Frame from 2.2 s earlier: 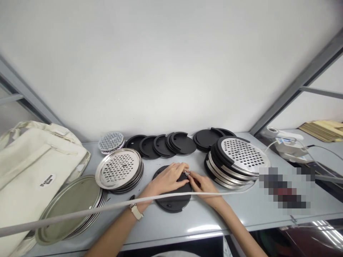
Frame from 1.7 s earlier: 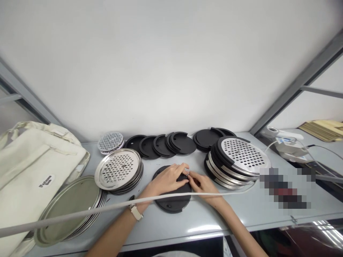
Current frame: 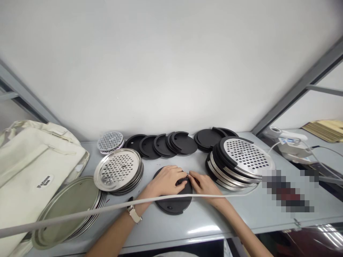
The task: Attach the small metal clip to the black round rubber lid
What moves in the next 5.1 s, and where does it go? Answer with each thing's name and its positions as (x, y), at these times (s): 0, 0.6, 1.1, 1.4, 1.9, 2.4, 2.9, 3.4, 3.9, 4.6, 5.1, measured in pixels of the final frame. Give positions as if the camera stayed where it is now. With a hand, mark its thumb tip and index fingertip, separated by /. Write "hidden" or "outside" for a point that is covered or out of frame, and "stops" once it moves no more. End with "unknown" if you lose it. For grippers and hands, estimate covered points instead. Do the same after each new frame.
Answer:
right hand: (190, 176)/(190, 183) (191, 179)/(190, 183) (190, 178)/(189, 183) (190, 177)/(191, 184) (193, 180)/(201, 189) (191, 178)/(196, 185) (190, 179)/(194, 183) (190, 173)/(193, 179) (188, 173)/(189, 179) (188, 172)/(186, 174) (189, 174)/(187, 174)

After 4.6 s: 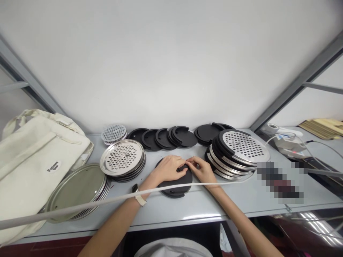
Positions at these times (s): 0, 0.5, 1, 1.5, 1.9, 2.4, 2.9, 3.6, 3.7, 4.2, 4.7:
small metal clip: (186, 162) (187, 163) (187, 163) (187, 162) (189, 163) (187, 162) (185, 160) (184, 159) (184, 158) (184, 158) (196, 176)
right hand: (188, 162)/(186, 164) (189, 164)/(187, 164) (188, 162)/(190, 167) (188, 162)/(189, 162) (190, 160)/(192, 162) (187, 161)/(190, 164) (185, 159)/(190, 164) (183, 157)/(192, 165) (183, 157)/(192, 166) (184, 158)/(188, 168) (191, 160)/(193, 165)

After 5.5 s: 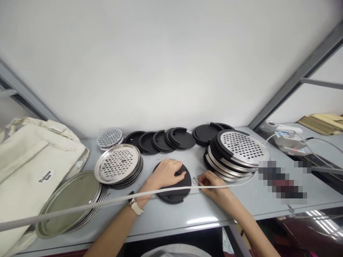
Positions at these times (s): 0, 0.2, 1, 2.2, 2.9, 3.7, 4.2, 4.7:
small metal clip: (196, 180) (196, 174) (188, 170) stops
left hand: (184, 172)/(179, 173) (186, 169)/(184, 170) (186, 165)/(187, 166) (185, 173)/(180, 173) (185, 173)/(181, 174) (185, 173)/(181, 174) (184, 173)/(182, 171) (185, 172)/(189, 168)
right hand: (202, 182)/(202, 184) (201, 177)/(200, 178) (191, 174)/(190, 175) (188, 167)/(191, 174) (190, 171)/(189, 175) (189, 170)/(189, 174) (190, 169)/(190, 175) (189, 170)/(188, 173)

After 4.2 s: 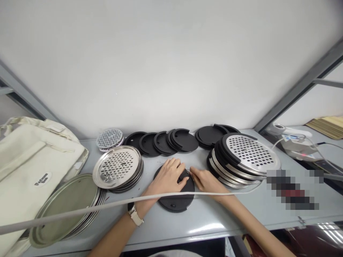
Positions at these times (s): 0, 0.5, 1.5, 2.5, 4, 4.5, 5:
black round rubber lid: (174, 188) (174, 188) (174, 188) (169, 181) (171, 184) (171, 185) (171, 187)
small metal clip: (190, 173) (190, 172) (191, 173) (195, 178) (186, 168) (186, 171) (186, 172)
left hand: (187, 178)/(184, 176) (187, 177)/(192, 173) (187, 177)/(192, 174) (181, 169)/(186, 168) (184, 173)/(188, 166) (182, 174)/(180, 172) (184, 178)/(180, 175)
right hand: (192, 174)/(192, 179) (192, 174)/(190, 178) (192, 173)/(189, 178) (195, 181)/(202, 191) (189, 168)/(188, 171) (187, 169)/(183, 167) (186, 169)/(189, 175)

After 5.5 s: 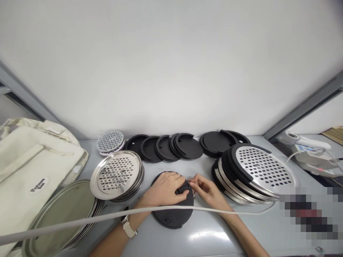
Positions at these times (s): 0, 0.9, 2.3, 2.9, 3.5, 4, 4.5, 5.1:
black round rubber lid: (172, 199) (166, 198) (167, 185) stops
small metal clip: (190, 183) (187, 191) (182, 197) (185, 202) (183, 199) (184, 199) stops
left hand: (186, 191)/(181, 189) (180, 198)/(181, 192) (179, 191)/(182, 189) stops
right hand: (191, 183)/(195, 189) (189, 197)/(189, 192) (185, 196)/(189, 194) (189, 199)/(187, 197) (187, 198)/(185, 195) (188, 197)/(186, 194) (187, 194)/(188, 193) (194, 202)/(190, 204)

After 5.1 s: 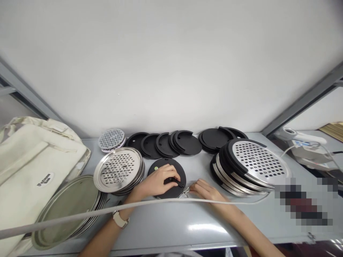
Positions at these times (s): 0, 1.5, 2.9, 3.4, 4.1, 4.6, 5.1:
black round rubber lid: (167, 180) (168, 179) (168, 187) (171, 193) (174, 193) stops
small metal clip: (185, 192) (185, 191) (190, 185) (186, 177) (185, 173) stops
left hand: (178, 184)/(181, 182) (178, 184)/(182, 182) (182, 185)/(183, 184) (182, 183)/(182, 183) (183, 180)/(183, 179) (184, 179)/(183, 178) (185, 178)/(187, 172)
right hand: (193, 194)/(189, 197) (188, 189)/(188, 190) (191, 183)/(188, 181) (187, 175)/(184, 177) (186, 171)/(184, 171) (187, 171)/(188, 175) (189, 172)/(187, 174)

